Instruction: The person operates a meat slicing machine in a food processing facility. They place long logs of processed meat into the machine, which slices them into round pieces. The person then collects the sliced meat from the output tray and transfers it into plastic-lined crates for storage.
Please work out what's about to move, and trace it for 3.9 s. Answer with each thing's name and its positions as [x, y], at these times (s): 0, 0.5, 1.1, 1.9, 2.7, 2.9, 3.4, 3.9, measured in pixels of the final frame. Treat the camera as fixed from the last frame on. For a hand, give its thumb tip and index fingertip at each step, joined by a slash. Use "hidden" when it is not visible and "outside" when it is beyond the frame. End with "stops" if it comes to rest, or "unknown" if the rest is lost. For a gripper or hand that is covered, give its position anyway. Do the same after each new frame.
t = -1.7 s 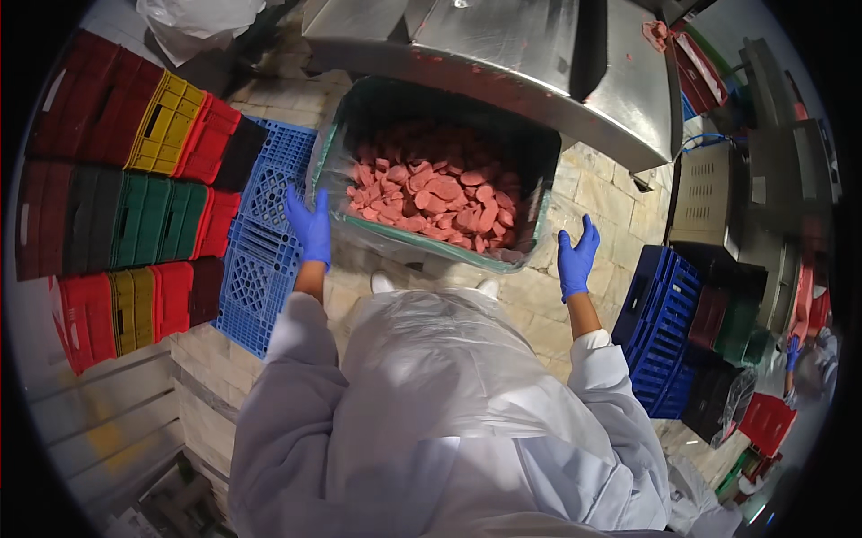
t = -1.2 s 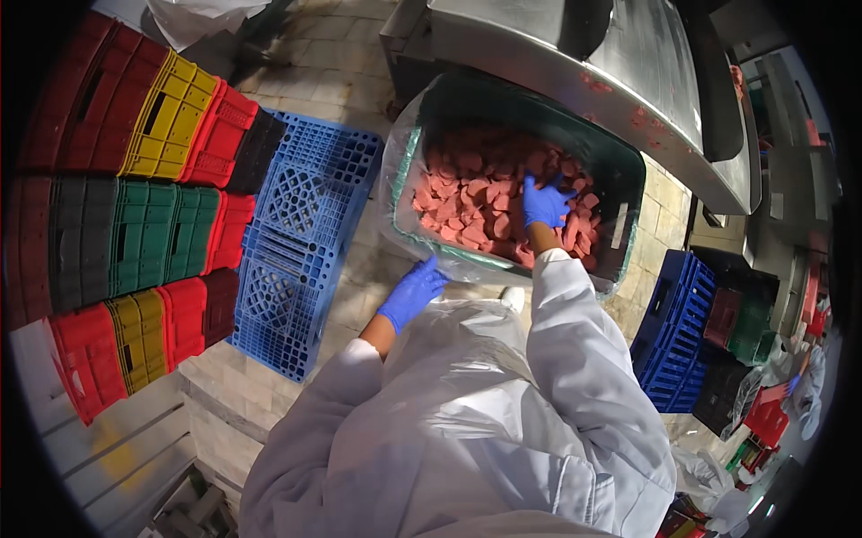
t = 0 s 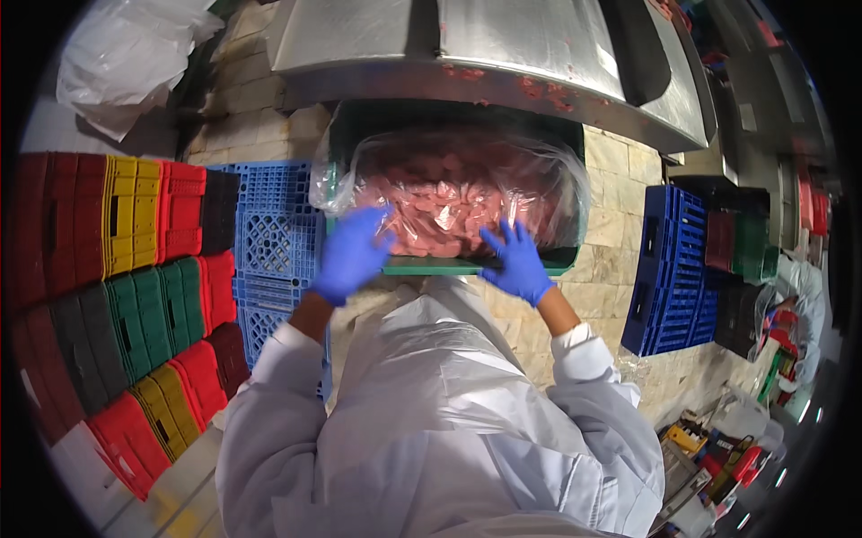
green plastic crate: [455, 188] [451, 202] [441, 225] [441, 225] [441, 225] [441, 225] [442, 228] [442, 243]
clear plastic crate liner: [458, 188] [447, 216] [437, 234] [468, 229] [457, 219] [462, 218] [440, 236] [443, 249]
bunch of pink meat slices: [451, 202] [444, 220] [445, 240] [445, 240] [445, 240] [445, 240] [440, 239] [445, 253]
left hand: [395, 240]/[391, 208] [408, 284]/[416, 279] [306, 249]/[301, 242] [500, 337]/[514, 320] [424, 153]/[409, 136] [438, 135]/[427, 125] [335, 244]/[330, 232] [358, 274]/[342, 273]
right hand: [493, 261]/[493, 223] [487, 284]/[487, 283] [463, 231]/[469, 199] [581, 250]/[577, 250] [567, 184]/[588, 159] [527, 187]/[530, 163] [582, 227]/[587, 216] [564, 210]/[561, 219]

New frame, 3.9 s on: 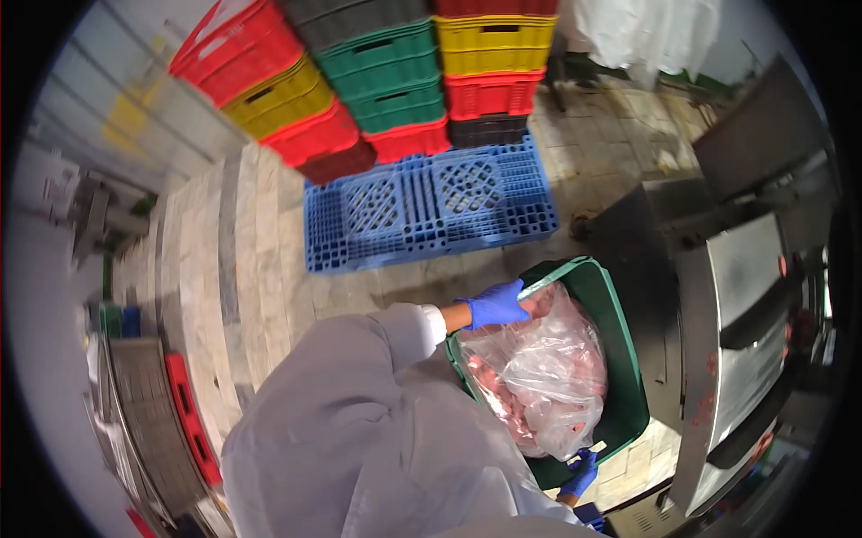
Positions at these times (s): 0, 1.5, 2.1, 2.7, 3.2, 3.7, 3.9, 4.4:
green plastic crate: [550, 370] [136, 62] [169, 27] [206, 4] [183, 20] hidden hidden hidden
clear plastic crate liner: [539, 370] [79, 75] hidden hidden hidden hidden hidden hidden
left hand: [523, 313]/[514, 296] [130, 146]/[102, 127] [163, 69]/[130, 71] [186, 43]/[159, 40] [260, 133]/[233, 110] [451, 370]/[486, 337] [490, 435]/[532, 416] outside/[579, 536]

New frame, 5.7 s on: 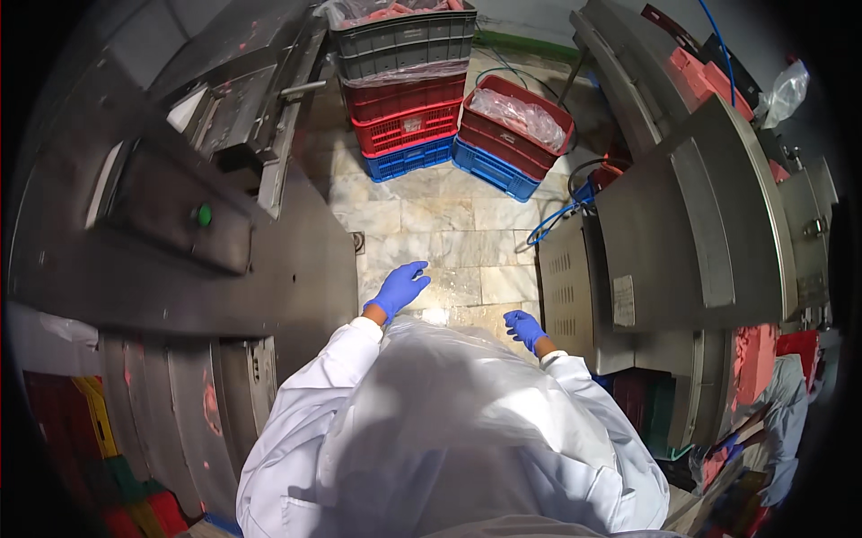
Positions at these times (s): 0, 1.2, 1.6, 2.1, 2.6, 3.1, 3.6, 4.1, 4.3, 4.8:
gray lined crate of meat logs: [403, 40] [398, 31] [394, 40] [397, 42] [399, 40] [424, 46] stops
empty red perforated crate: [407, 128] [407, 128] [407, 128] [407, 128] [407, 128] [407, 128] [407, 128] [407, 128] [407, 128] [338, 151]
left hand: [427, 281]/[425, 266] [323, 49]/[314, 58] [327, 57]/[316, 60] [320, 64]/[312, 65] [313, 69]/[298, 71] [344, 47]/[343, 43] [352, 39]/[356, 36] [352, 42]/[355, 36] [344, 44]/[339, 43] [322, 167]/[312, 161]
right hand: [505, 318]/[504, 318] [483, 60]/[481, 64] [476, 64]/[475, 68] [468, 63]/[467, 67] [468, 60]/[467, 63] [480, 66]/[480, 70] [497, 73]/[497, 77] [502, 75]/[501, 79] [510, 77]/[509, 81] [497, 155]/[498, 159]

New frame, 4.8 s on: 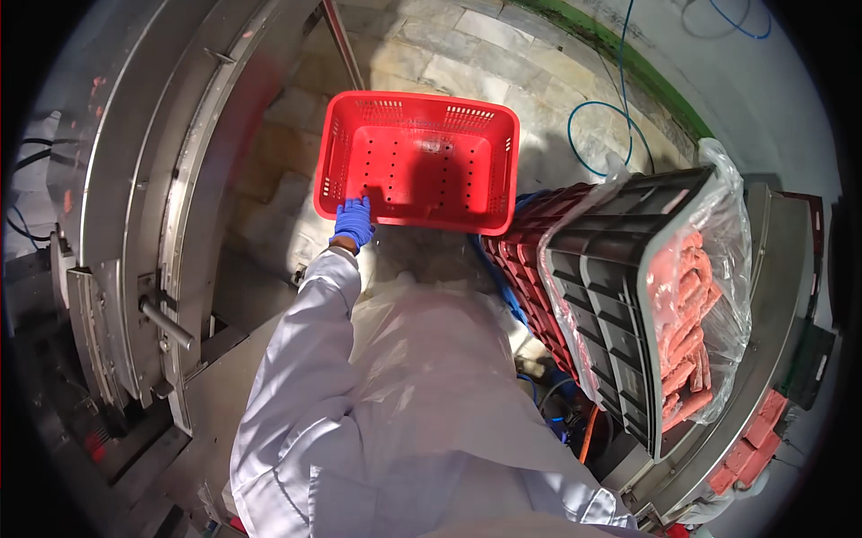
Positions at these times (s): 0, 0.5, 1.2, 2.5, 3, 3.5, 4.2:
empty red perforated crate: [418, 161] [398, 157] [314, 452] outside outside [207, 528] [194, 508]
left hand: [373, 228]/[366, 198] [377, 220]/[379, 217] [342, 372]/[339, 377] outside outside outside outside
right hand: [548, 410]/[544, 413] [505, 333]/[501, 329] [375, 294]/[349, 286] outside outside [220, 521]/[218, 516] [202, 487]/[200, 485]

